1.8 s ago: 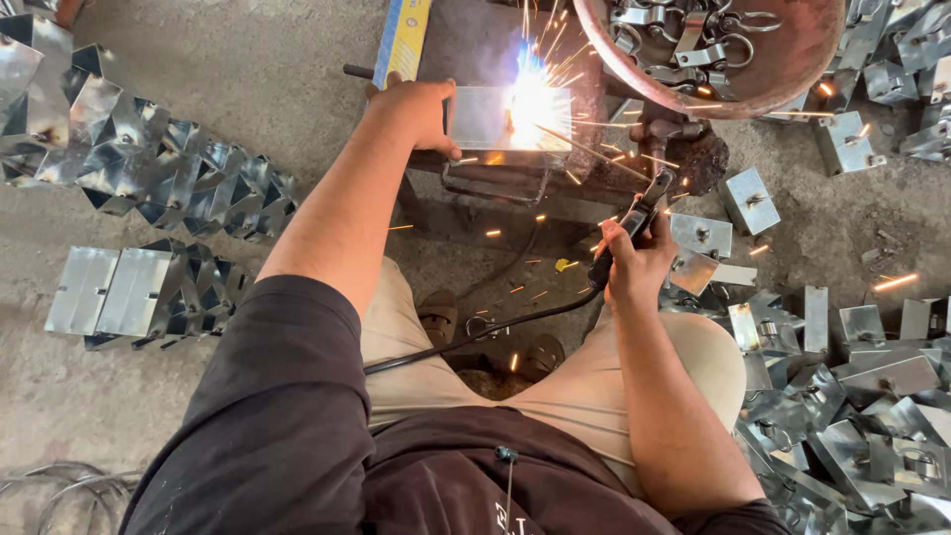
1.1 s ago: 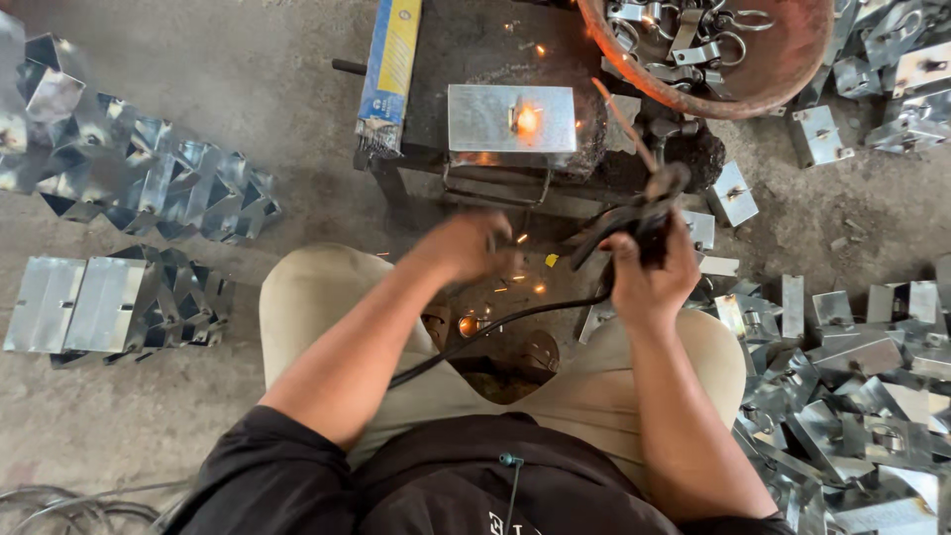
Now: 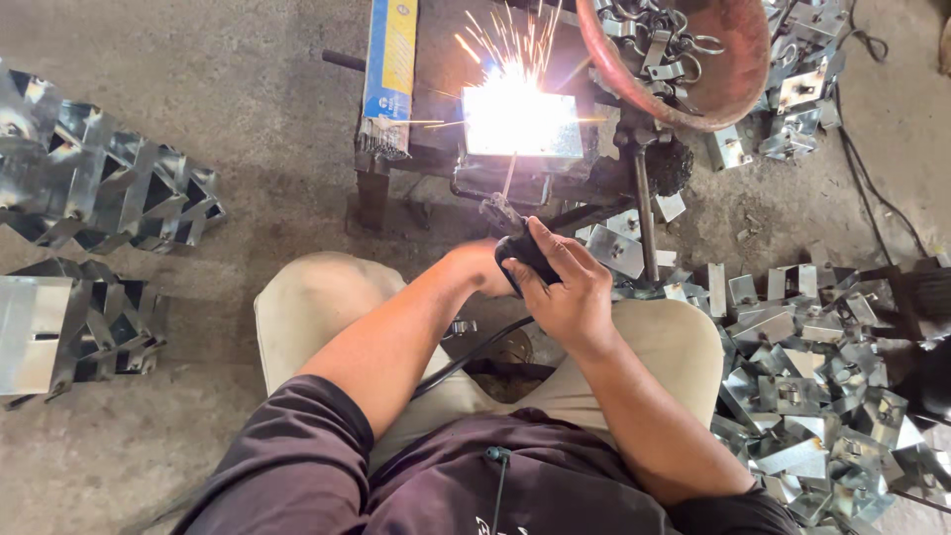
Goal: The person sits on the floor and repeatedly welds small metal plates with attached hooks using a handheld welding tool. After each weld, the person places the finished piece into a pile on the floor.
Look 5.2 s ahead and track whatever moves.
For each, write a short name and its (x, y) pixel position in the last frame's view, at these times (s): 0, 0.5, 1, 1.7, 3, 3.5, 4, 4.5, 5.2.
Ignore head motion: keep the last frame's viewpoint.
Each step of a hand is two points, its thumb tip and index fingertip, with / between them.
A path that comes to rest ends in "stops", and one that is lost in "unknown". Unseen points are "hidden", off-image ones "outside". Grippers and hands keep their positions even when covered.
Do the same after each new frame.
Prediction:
black welding electrode holder: (523, 245) (519, 241) (517, 241) (511, 239) (710, 397) (686, 421) (698, 411) stops
slotted rectangular metal plate: (522, 123) (522, 123) (522, 123) (522, 123) (518, 117) (485, 150) outside hidden hidden
left hand: (532, 289)/(543, 279) (529, 286)/(540, 277) (532, 287)/(536, 278) (531, 285)/(539, 275) (460, 169)/(471, 66) (469, 169)/(505, 130) (810, 301)/(836, 248) (370, 183)/(355, 159) (115, 376)/(88, 367)
right hand: (511, 262)/(533, 219) (510, 258)/(532, 214) (509, 258)/(529, 215) (505, 257)/(525, 212) (708, 387)/(687, 386) (693, 413)/(682, 419) (708, 425)/(699, 431) (735, 328)/(727, 334) outside

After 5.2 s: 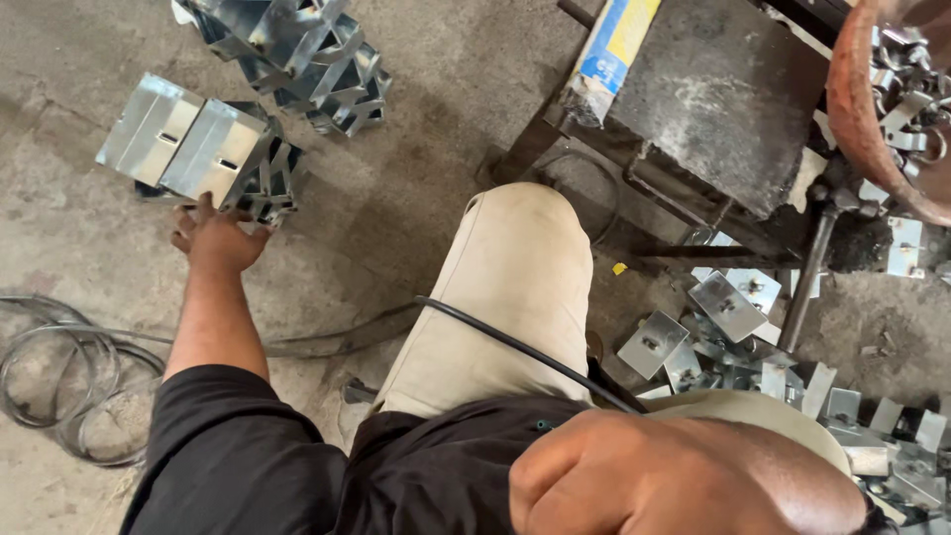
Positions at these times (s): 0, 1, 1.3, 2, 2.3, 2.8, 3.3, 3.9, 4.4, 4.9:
slotted rectangular metal plate: (217, 155) (732, 168) (723, 196) (749, 157) (730, 171) (758, 156) (737, 215) (737, 215) (738, 204) (785, 137)
metal ring hook with tab: hidden hidden outside (938, 217) (922, 215) (899, 212) (931, 217) (743, 184) (734, 185) (803, 118)
left hand: (269, 234)/(249, 217) (702, 185)/(717, 167) (727, 274)/(746, 254) (925, 247)/(928, 199) (922, 214)/(893, 166) (885, 244)/(871, 193) (927, 193)/(895, 187) (753, 153)/(753, 148) (742, 159)/(750, 133) (723, 184)/(749, 171)
right hand: outside (778, 296)/(777, 289) (793, 294)/(789, 289) (738, 283)/(745, 253) (741, 284)/(738, 259) (759, 272)/(754, 249) (803, 276)/(854, 267) (754, 295)/(776, 285) (773, 305)/(795, 294) (786, 300)/(808, 293)

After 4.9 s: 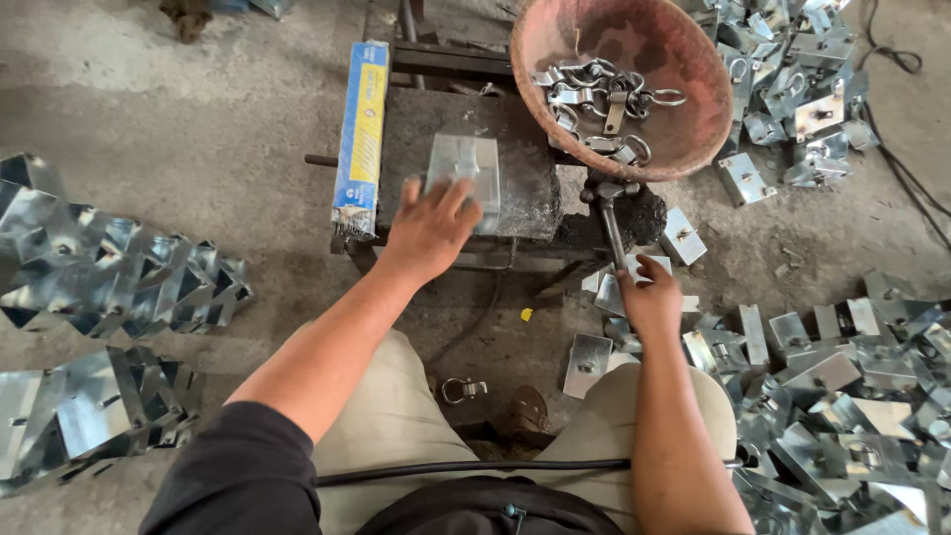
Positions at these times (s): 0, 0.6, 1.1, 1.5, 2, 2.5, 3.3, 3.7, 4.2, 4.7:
black welding electrode holder: (747, 460) (747, 460) (808, 397) (716, 273) (603, 253) (589, 261) (575, 259) stops
left hand: (465, 227)/(469, 211) (492, 164)/(481, 158) (483, 166)/(477, 160) (465, 166)/(467, 154) (466, 168)/(463, 159) (461, 165)/(460, 158) stops
right hand: (623, 272)/(643, 255) (756, 428)/(773, 444) (809, 396)/(821, 378) (761, 262)/(715, 251) (570, 267)/(605, 244) (550, 270)/(588, 241) (539, 271)/(577, 238) stops

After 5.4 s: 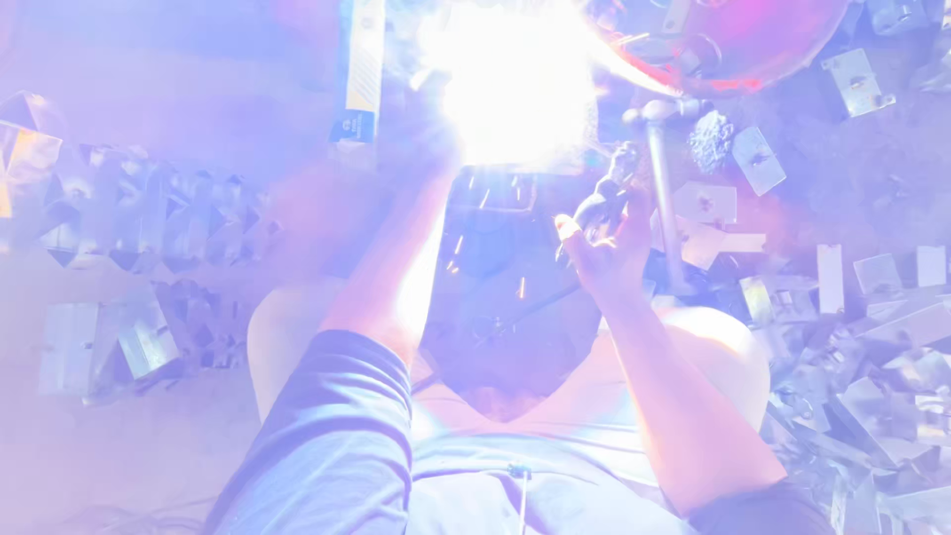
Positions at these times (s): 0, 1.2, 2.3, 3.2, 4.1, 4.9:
black welding electrode holder: (603, 208) (605, 206) (681, 210) (678, 197) (640, 202) (644, 196)
slotted rectangular metal plate: hidden (486, 104) (470, 104) (509, 125) (509, 122) (512, 113)
metal ring hook with tab: hidden hidden (509, 113) (516, 117) (520, 131) (520, 131)
left hand: (473, 83)/(477, 77) (476, 84)/(476, 77) (460, 146)/(436, 128) (458, 166)/(440, 78) (447, 176)/(436, 78) (447, 168)/(437, 67)
right hand: (562, 220)/(606, 188) (562, 218)/(609, 182) (704, 190)/(691, 184) (666, 195)/(686, 171) (606, 207)/(640, 171) (615, 202)/(638, 174)

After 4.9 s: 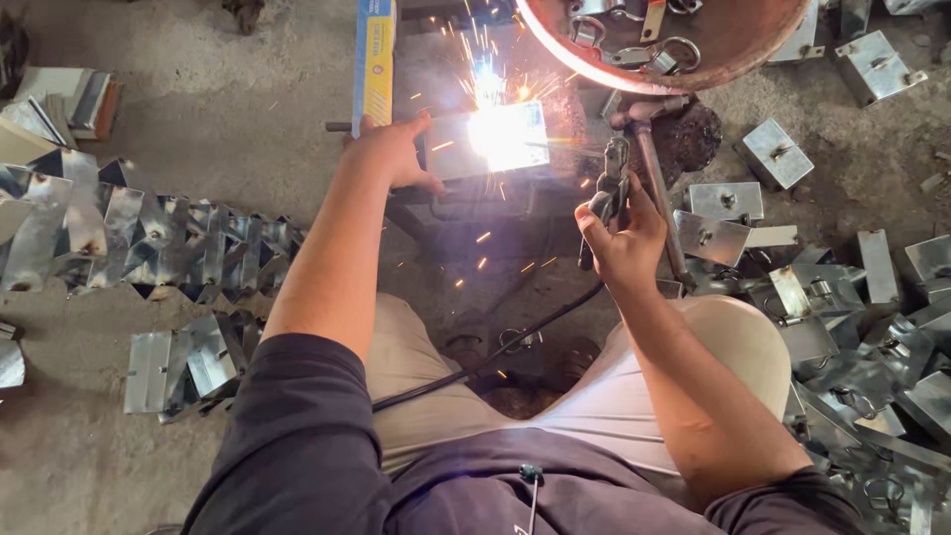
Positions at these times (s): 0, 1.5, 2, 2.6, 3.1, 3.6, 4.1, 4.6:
black welding electrode holder: (609, 201) (610, 200) (601, 217) (468, 284) (467, 268) (469, 267) (463, 271) (473, 264)
slotted rectangular metal plate: (486, 143) (487, 141) (479, 160) stops
left hand: (438, 197)/(424, 113) (441, 195)/(428, 115) (519, 296)/(508, 246) (557, 311)/(566, 301) (564, 325)/(561, 307) (560, 332)/(553, 306) (564, 330)/(565, 301) (561, 332)/(553, 312)
right hand: (582, 209)/(602, 182) (591, 207)/(603, 184) (577, 240)/(613, 186) (460, 299)/(459, 252) (462, 284)/(459, 238) (464, 282)/(460, 234) (466, 287)/(456, 243) (469, 283)/(464, 236)

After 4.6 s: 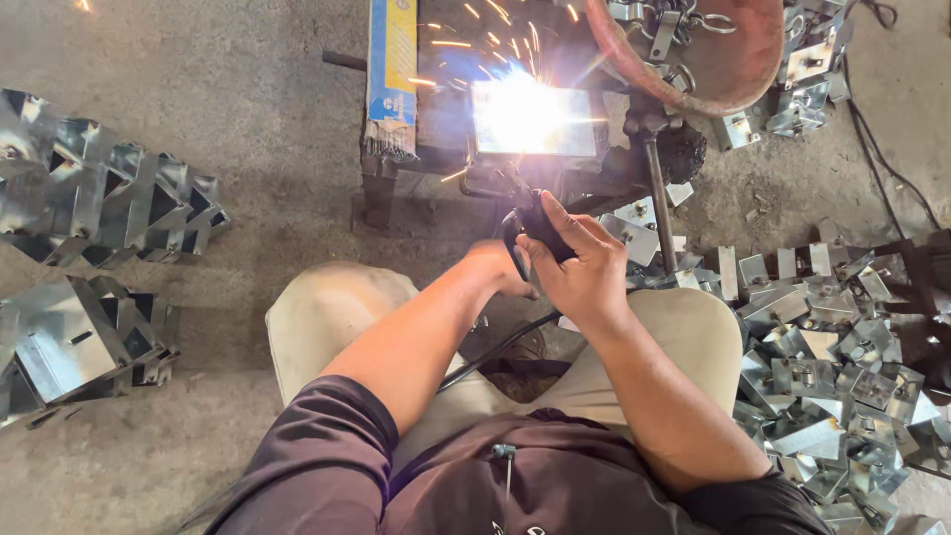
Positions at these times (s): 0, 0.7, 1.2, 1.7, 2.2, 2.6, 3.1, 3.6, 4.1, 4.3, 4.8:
black welding electrode holder: (538, 223) (533, 228) (534, 224) (535, 219) (725, 234) (756, 362) (695, 404) (718, 409) (718, 409) hidden hidden
slotted rectangular metal plate: (533, 120) (533, 120) (533, 120) (533, 120) (533, 120) (516, 114) (464, 121) (890, 352) (890, 352) (890, 352) hidden
metal ring hook with tab: (534, 118) (534, 118) (534, 118) (534, 118) (534, 118) (525, 114) (515, 137) outside outside outside hidden
left hand: (534, 300)/(515, 281) (533, 298)/(525, 272) (535, 299)/(521, 278) (534, 298)/(526, 272) (531, 275)/(525, 231) (465, 161)/(452, 36) (466, 166)/(482, 97) (868, 301)/(917, 213) (438, 225)/(429, 176) (316, 231)/(304, 208) (164, 320)/(130, 315)
right hand: (524, 241)/(543, 193) (526, 246)/(545, 198) (524, 240)/(544, 193) (524, 236)/(543, 188) (755, 222)/(727, 202) (760, 345)/(739, 340) (675, 397)/(660, 401) (687, 413)/(677, 424) (755, 377)/(740, 386) (751, 320)/(741, 331) (604, 240)/(603, 240)

